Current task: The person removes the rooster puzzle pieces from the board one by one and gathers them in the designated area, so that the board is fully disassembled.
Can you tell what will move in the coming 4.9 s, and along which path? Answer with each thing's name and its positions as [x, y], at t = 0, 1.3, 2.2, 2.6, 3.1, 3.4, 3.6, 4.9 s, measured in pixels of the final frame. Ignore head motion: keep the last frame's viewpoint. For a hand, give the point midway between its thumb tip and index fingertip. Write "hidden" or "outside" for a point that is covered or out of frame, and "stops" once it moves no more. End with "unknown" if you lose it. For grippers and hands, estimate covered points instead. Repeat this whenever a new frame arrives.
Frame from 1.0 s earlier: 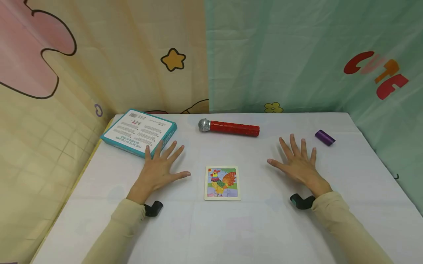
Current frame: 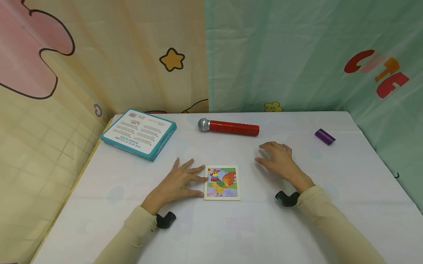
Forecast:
right hand: [258, 154] [213, 174] [210, 176] [210, 177] [211, 175] [211, 174] [211, 174] [211, 170]

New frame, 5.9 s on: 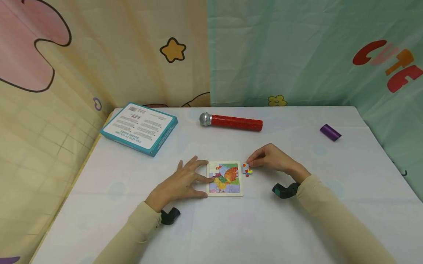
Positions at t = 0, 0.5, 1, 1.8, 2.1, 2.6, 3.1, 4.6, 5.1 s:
blue sky edge puzzle piece: [224, 169] [224, 169] [224, 169] [224, 169] [223, 169] [223, 169] [223, 168] [247, 168] [268, 168]
right hand: [247, 164] [254, 164] [254, 165] [240, 164] [222, 169] [217, 170] [217, 171] [245, 163] [266, 164]

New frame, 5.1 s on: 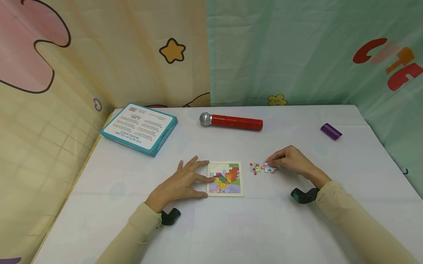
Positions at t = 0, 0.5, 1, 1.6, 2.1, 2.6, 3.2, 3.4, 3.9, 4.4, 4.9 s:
green and red corner puzzle piece: [234, 169] [234, 169] [234, 169] [234, 169] [234, 168] [234, 168] [234, 168] [234, 169] [233, 170] [235, 172] [260, 170]
right hand: [266, 164] [268, 164] [268, 164] [249, 163] [228, 169] [233, 170] [232, 169] [229, 170] [226, 168] [231, 170] [256, 166]

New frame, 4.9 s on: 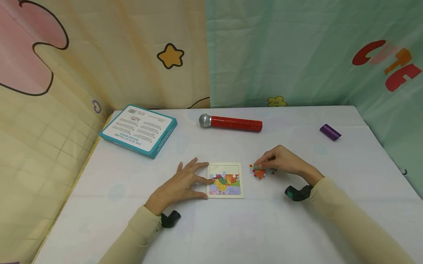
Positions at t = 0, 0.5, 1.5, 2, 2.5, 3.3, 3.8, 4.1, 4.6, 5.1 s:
green and red corner puzzle piece: [259, 172] [283, 172] stops
left hand: [209, 192] [209, 192] [209, 192] [209, 192] [208, 188] [213, 180] [212, 180] unknown
right hand: [256, 167] [279, 167] [279, 166] [279, 165] [259, 166] [216, 180] stops

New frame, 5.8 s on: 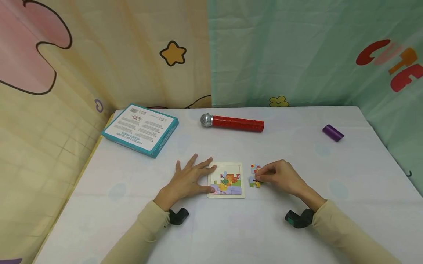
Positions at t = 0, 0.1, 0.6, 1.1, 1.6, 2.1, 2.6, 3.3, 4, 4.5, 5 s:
right hand: [256, 179] [257, 179] [257, 180] [256, 180] [258, 180] [258, 181] [253, 176] [227, 179] stops

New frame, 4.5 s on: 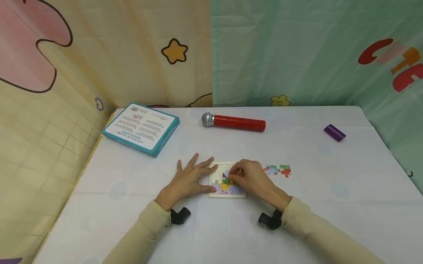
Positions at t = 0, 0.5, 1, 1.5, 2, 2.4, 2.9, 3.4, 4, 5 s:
rooster wing center puzzle piece: [227, 180] [228, 181] [249, 182] [269, 184] [273, 184] [272, 185] [272, 185] [272, 186] hidden hidden
right hand: [228, 178] [230, 178] [252, 179] [273, 179] [275, 179] [276, 180] [276, 179] [262, 175] [239, 180] [240, 179]

